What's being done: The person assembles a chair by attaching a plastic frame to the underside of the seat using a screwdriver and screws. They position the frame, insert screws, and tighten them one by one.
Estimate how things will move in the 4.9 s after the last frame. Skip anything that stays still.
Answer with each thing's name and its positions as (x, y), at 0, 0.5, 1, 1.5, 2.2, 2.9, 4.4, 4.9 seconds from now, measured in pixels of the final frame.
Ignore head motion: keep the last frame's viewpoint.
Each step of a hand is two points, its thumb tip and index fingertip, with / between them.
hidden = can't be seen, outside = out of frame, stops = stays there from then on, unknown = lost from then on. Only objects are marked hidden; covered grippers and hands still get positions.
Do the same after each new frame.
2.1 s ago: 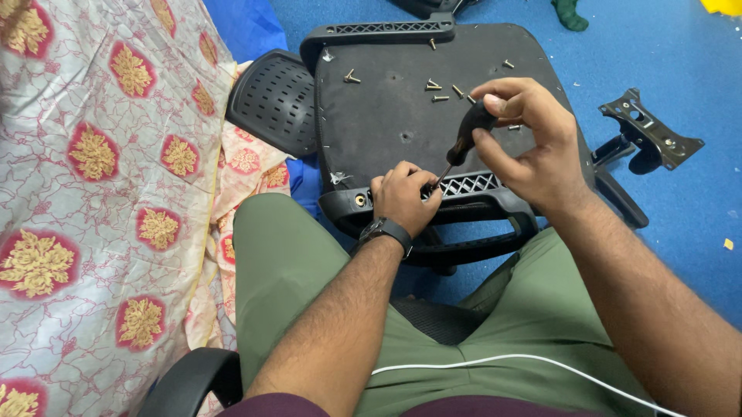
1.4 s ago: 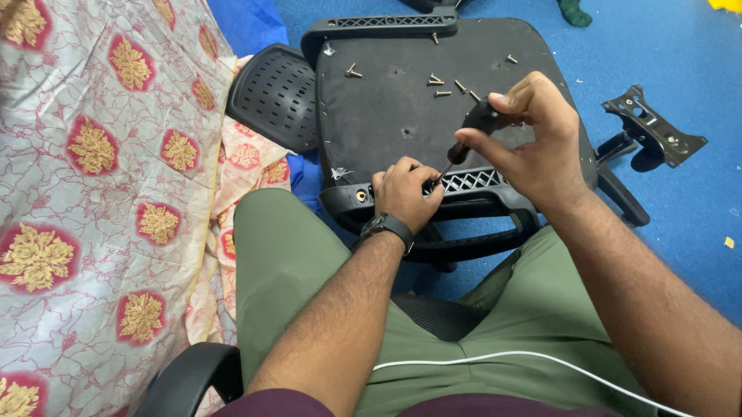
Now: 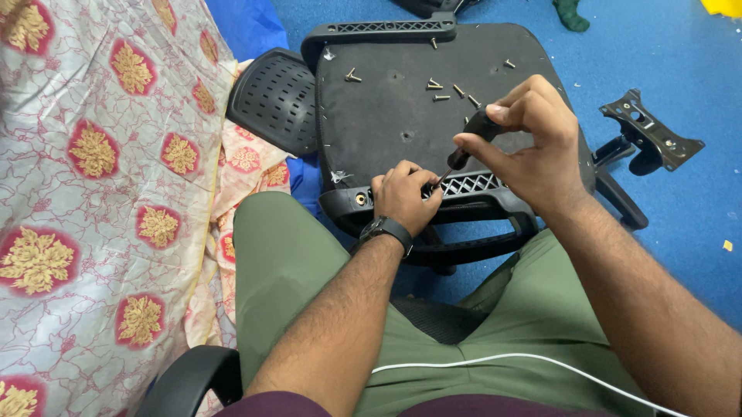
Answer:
black-handled screwdriver: (467, 142) (462, 140) (461, 140) (463, 141) (467, 146) (475, 145) (509, 102) (471, 118)
black plastic armrest frame with lattice: (454, 193) (454, 193) (454, 193) (454, 193) (454, 193) (454, 193) (431, 193) (438, 195)
left hand: (439, 192)/(437, 183) (440, 191)/(437, 182) (439, 191)/(437, 183) (439, 192)/(438, 183) (439, 192)/(438, 183) (421, 162)/(427, 152) (367, 172)/(370, 168) (371, 178)/(373, 180)
right hand: (460, 132)/(496, 121) (462, 130)/(497, 123) (468, 130)/(494, 121) (472, 140)/(498, 132) (464, 138)/(504, 127) (474, 143)/(519, 127) (511, 94)/(548, 77) (477, 114)/(519, 96)

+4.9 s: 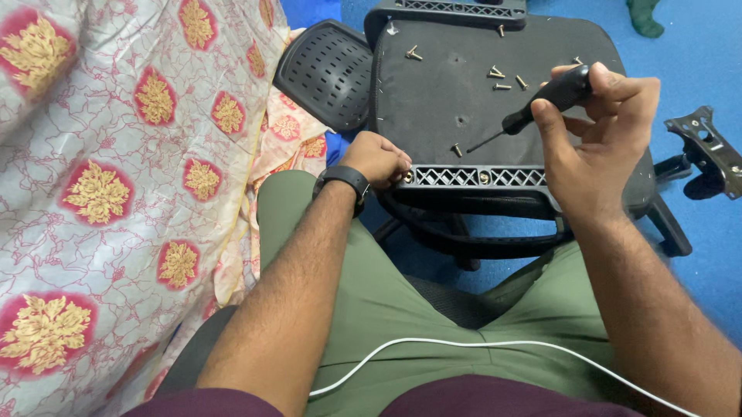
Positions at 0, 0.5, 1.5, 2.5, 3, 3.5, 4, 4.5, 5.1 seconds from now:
black-handled screwdriver: (533, 109) (495, 126) (474, 133) (457, 134) (446, 129) (454, 132) (447, 135) (455, 137) (456, 125)
left hand: (407, 164)/(408, 166) (400, 169)/(397, 166) (408, 179)/(408, 172) (412, 181)/(413, 172) (409, 180)/(414, 170) (393, 146)/(410, 133) (410, 150)/(417, 139) (410, 134)/(421, 124) (469, 146)/(466, 96)
right hand: (539, 105)/(593, 90) (506, 121)/(553, 100) (487, 125)/(527, 103) (465, 136)/(500, 101) (466, 131)/(489, 109) (455, 121)/(493, 106) (462, 134)/(492, 124) (462, 129)/(492, 115) (467, 119)/(494, 101)

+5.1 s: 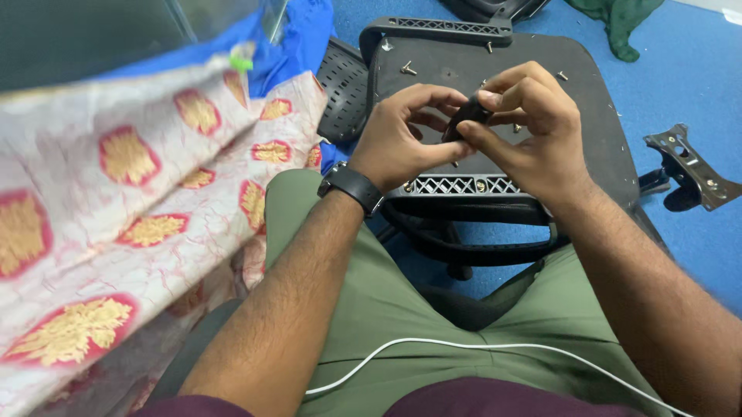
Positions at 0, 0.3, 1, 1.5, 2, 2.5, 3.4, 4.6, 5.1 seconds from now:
black-handled screwdriver: (454, 131) (442, 129) (437, 127) (433, 134) (429, 135) (429, 133) stops
left hand: (467, 151)/(464, 104) (455, 142)/(430, 95) (446, 140)/(433, 94) (445, 147)/(430, 105) (440, 154)/(432, 93) (439, 154)/(431, 117) (446, 171)/(444, 119) (435, 163)/(436, 130) (438, 157)/(432, 104)
right hand: (465, 125)/(491, 108) (453, 120)/(466, 100) (457, 129)/(464, 116) (446, 131)/(465, 118) (437, 139)/(454, 120) (432, 138)/(462, 123) (430, 145)/(457, 120) (442, 138)/(464, 128) (443, 133)/(470, 123)

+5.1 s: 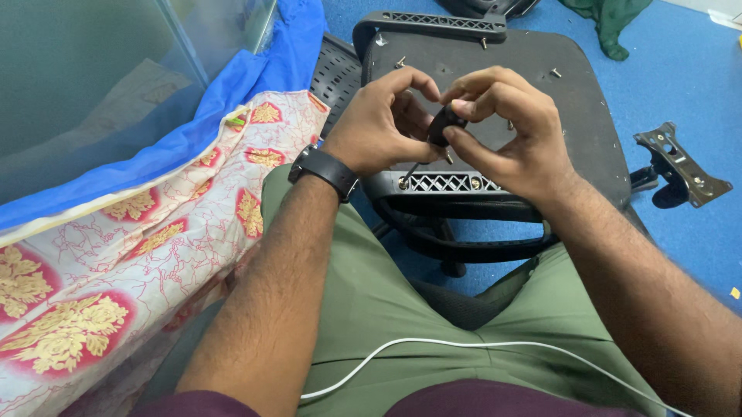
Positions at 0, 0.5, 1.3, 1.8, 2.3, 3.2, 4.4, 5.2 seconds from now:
left hand: (440, 156)/(435, 103) (443, 155)/(439, 112) (448, 171)/(454, 115) (433, 161)/(452, 116) (447, 161)/(450, 121) (432, 160)/(428, 106) (449, 171)/(451, 105) (446, 151)/(446, 108)
right hand: (447, 133)/(474, 123) (437, 142)/(468, 129) (426, 142)/(461, 124) (427, 142)/(465, 127) (436, 143)/(463, 127) (450, 149)/(469, 140) (428, 142)/(460, 127) (449, 129)/(472, 125)

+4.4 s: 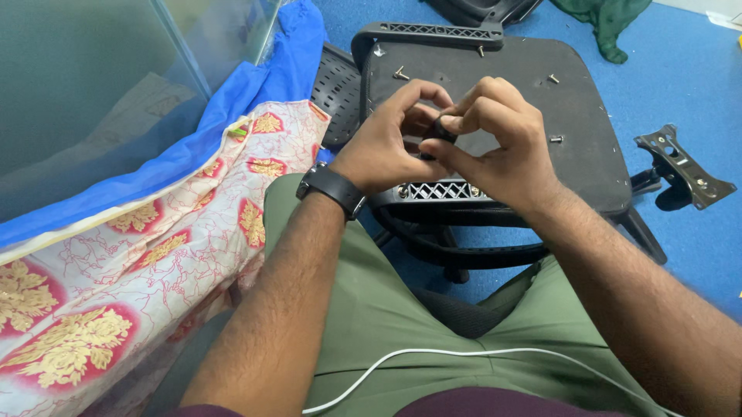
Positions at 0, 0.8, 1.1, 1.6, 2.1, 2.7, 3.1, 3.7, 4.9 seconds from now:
left hand: (448, 174)/(449, 109) (445, 155)/(443, 112) (452, 166)/(452, 111) (451, 164)/(450, 111) (449, 170)/(451, 108) (448, 166)/(440, 116) (442, 167)/(444, 101) (450, 167)/(447, 121) (451, 167)/(450, 125)
right hand: (426, 146)/(457, 130) (447, 133)/(469, 128) (430, 139)/(463, 126) (429, 145)/(460, 131) (427, 147)/(458, 131) (422, 149)/(451, 129) (432, 144)/(461, 134) (438, 146)/(470, 135) (437, 154)/(471, 138)

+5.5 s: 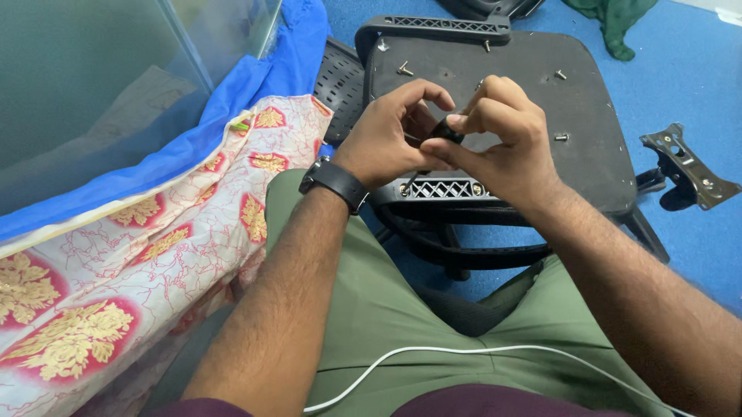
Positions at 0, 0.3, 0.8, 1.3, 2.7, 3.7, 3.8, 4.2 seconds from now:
black-handled screwdriver: (438, 138) (445, 132) (485, 130) (449, 138) (425, 142) (487, 162) stops
black plastic armrest frame with lattice: (477, 195) (477, 195) (477, 195) (477, 195) (477, 193) (505, 199) stops
small brass screw: (406, 190) (409, 186) hidden hidden (409, 185) (438, 202) stops
left hand: (451, 169)/(451, 109) (444, 153)/(447, 61) (476, 155)/(482, 129) (440, 168)/(437, 148) (397, 155)/(377, 161) (437, 211)/(413, 188) (435, 223)/(418, 189) (440, 224)/(424, 192)
right hand: (429, 149)/(466, 130) (455, 148)/(471, 122) (515, 121)/(535, 103) (470, 134)/(481, 111) (430, 140)/(456, 122) (515, 160)/(545, 142) (516, 163)/(541, 135) (504, 166)/(520, 135)

